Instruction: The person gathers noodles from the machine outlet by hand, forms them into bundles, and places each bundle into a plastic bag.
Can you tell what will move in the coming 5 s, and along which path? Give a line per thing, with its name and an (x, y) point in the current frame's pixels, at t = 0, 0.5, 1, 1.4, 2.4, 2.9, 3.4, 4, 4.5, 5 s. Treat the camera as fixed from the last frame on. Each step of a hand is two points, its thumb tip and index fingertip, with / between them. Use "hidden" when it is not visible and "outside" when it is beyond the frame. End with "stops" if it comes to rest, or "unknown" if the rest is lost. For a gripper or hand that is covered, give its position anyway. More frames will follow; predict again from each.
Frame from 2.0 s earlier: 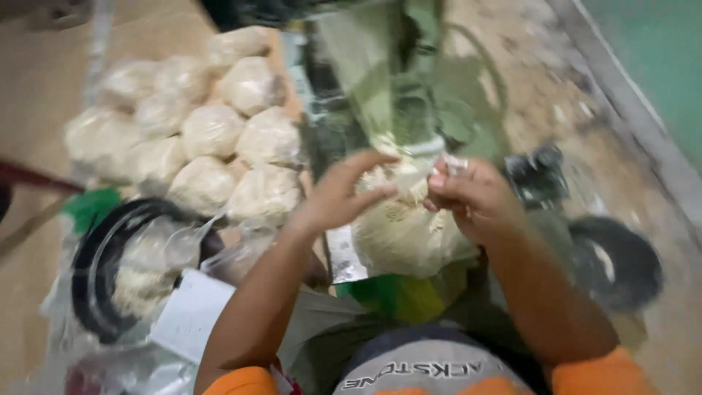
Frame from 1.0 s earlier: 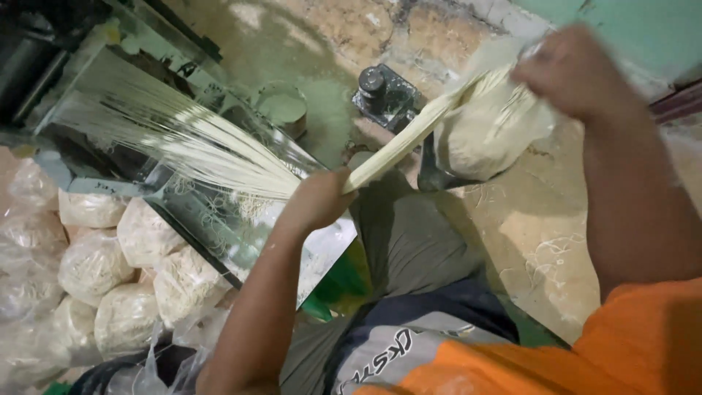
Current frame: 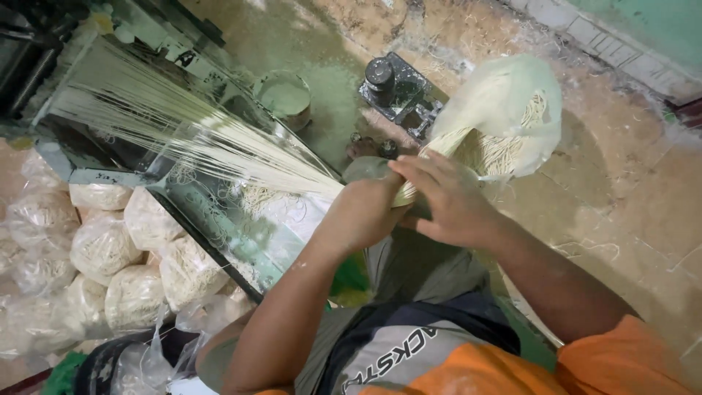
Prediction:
bundle of long noodle strands: (428, 162) (432, 196) (453, 127) (458, 125) (457, 160) (459, 131) (479, 117) (481, 128) (469, 138) (469, 122)
left hand: (405, 208)/(400, 185) (378, 228)/(376, 208) (369, 179)/(359, 184) (395, 170)/(396, 170) (323, 236)/(327, 215) (323, 192)/(318, 181) (388, 156)/(386, 149) (403, 176)/(400, 170) (346, 214)/(344, 195) (307, 182)/(303, 167)
right hand: (416, 219)/(394, 169) (458, 198)/(444, 177) (534, 93)/(542, 91) (490, 126)/(499, 106) (373, 223)/(359, 190) (495, 133)/(491, 114) (518, 103)/(526, 66) (416, 191)/(393, 142) (389, 198)/(366, 169) (495, 127)/(487, 104)

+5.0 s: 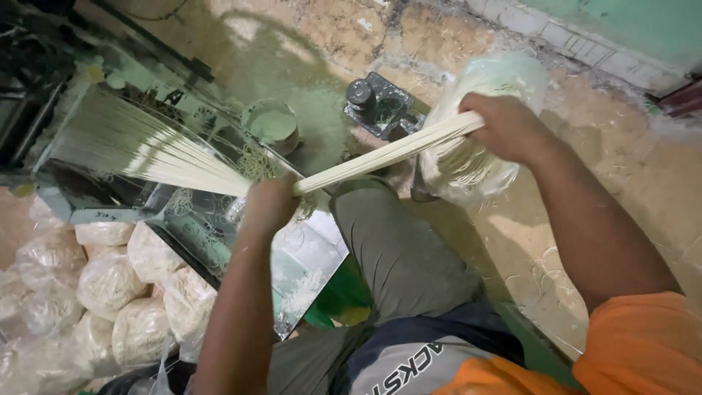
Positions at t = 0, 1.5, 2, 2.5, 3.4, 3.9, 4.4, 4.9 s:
clear plastic bag of noodles: (483, 132) (483, 132) (483, 132) (483, 132) (483, 132) (483, 132) (483, 132) (485, 112)
bundle of long noodle strands: (444, 134) (457, 135) (447, 146) (457, 137) (458, 140) (462, 138) (466, 139) (481, 134)
left hand: (294, 204)/(290, 190) (369, 176)/(369, 169) (289, 208)/(291, 192) (338, 161)/(342, 159) (375, 173)/(377, 166) (360, 160)/(359, 167) (343, 147)/(344, 156) (472, 179)/(461, 110)
right hand: (469, 136)/(459, 116) (382, 182)/(353, 149) (437, 173)/(436, 148) (509, 128)/(505, 109) (384, 188)/(369, 147) (370, 180)/(373, 174) (379, 176)/(380, 174) (473, 83)/(474, 71)

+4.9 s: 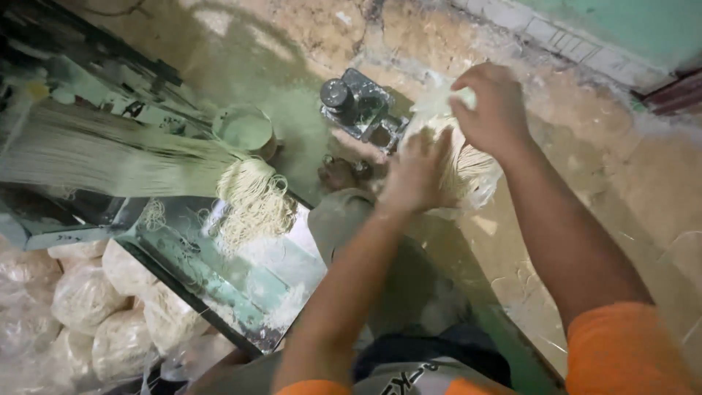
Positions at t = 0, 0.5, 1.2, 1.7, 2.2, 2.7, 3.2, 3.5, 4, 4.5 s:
clear plastic bag of noodles: (458, 154) (468, 139) (466, 160) (460, 180) (306, 340) outside outside outside outside outside
bundle of long noodle strands: (461, 156) (472, 140) (465, 152) (467, 153) (403, 151) hidden hidden hidden hidden hidden
left hand: (453, 202)/(439, 130) (458, 176)/(450, 126) (494, 261)/(492, 246) (448, 253)/(473, 227) (162, 156)/(200, 125) (169, 275)/(187, 275) outside/(185, 375) (205, 384)/(221, 378) (194, 381)/(210, 378) (211, 386)/(211, 380)
right hand: (451, 103)/(452, 90) (482, 96)/(483, 105) (491, 84)/(494, 106) (484, 82)/(510, 101) outside (160, 393)/(161, 380) (187, 353)/(204, 350) (195, 382)/(207, 372) (200, 385)/(207, 384) (263, 332)/(268, 320)

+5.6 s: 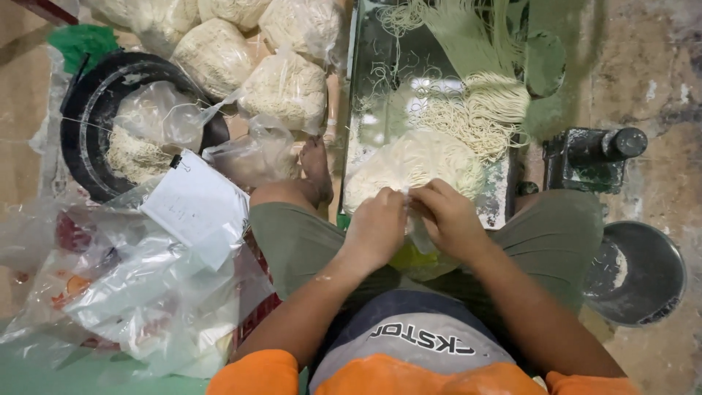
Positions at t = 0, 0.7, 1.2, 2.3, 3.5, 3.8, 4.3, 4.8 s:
clear plastic bag of noodles: (415, 176) (409, 178) (407, 177) outside hidden hidden hidden hidden
empty clear plastic bag: (148, 287) (148, 287) (148, 287) (148, 287) (148, 287) (177, 319) (188, 317) (162, 258)
left hand: (403, 211)/(400, 207) (389, 214)/(388, 197) (356, 220)/(353, 203) (275, 323)/(265, 322) (230, 286)/(194, 295) (216, 336)/(222, 331) (246, 349)/(230, 329) (180, 259)/(194, 260)
right hand: (415, 207)/(403, 198) (425, 199)/(427, 196) (405, 179)/(421, 203) (634, 106)/(652, 109) (474, 162)/(483, 145) (384, 198)/(396, 176) (373, 220)/(377, 195) (368, 227)/(371, 204)

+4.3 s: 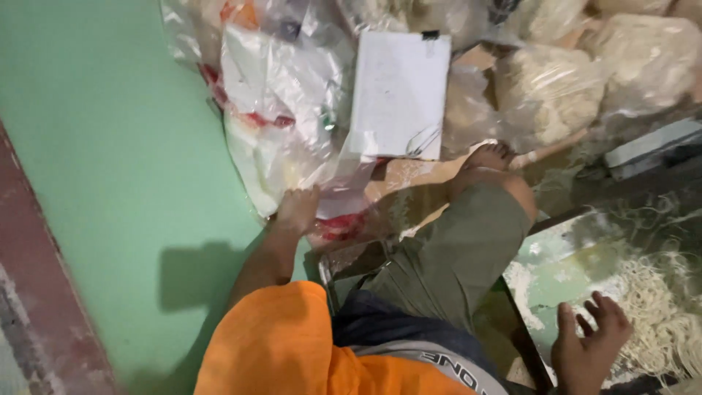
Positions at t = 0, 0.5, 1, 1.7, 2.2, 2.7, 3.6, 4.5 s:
empty clear plastic bag: (313, 148) (437, 132) (693, 225) (682, 394) outside outside outside outside
left hand: (310, 215)/(315, 188) (439, 148)/(438, 158) (681, 186)/outside (630, 321)/(630, 325) outside outside outside outside
right hand: (569, 306)/(595, 295) (578, 317)/(594, 301) (632, 348)/(601, 330) (682, 391)/outside outside outside outside outside

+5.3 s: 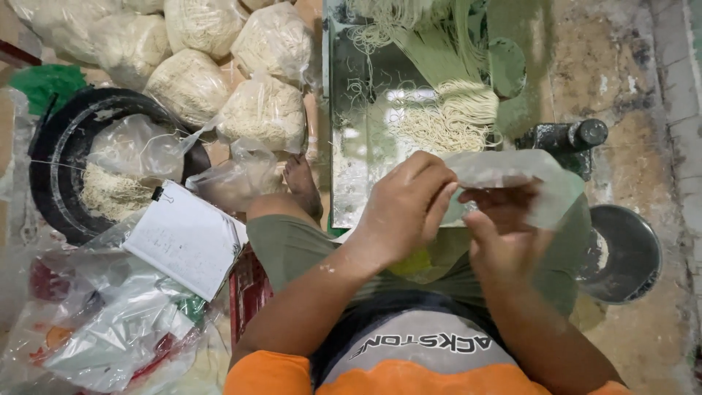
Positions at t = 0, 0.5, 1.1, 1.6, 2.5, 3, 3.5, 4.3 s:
empty clear plastic bag: (499, 181) (514, 182) (518, 185) (516, 174) (434, 128) (400, 172) (426, 179) (405, 158)
left hand: (453, 184)/(452, 181) (476, 199)/(469, 178) (478, 187)/(481, 184) (454, 160)/(457, 163) (171, 311)/(164, 307) (382, 207)/(353, 146) (411, 191)/(427, 106) (300, 89)/(314, 110)
right hand: (472, 211)/(506, 186) (485, 185)/(495, 203) (485, 182)/(498, 192) (489, 177)/(499, 190) (549, 130)/(553, 134) (440, 169)/(446, 179) (470, 172)/(464, 173) (473, 164)/(505, 153)

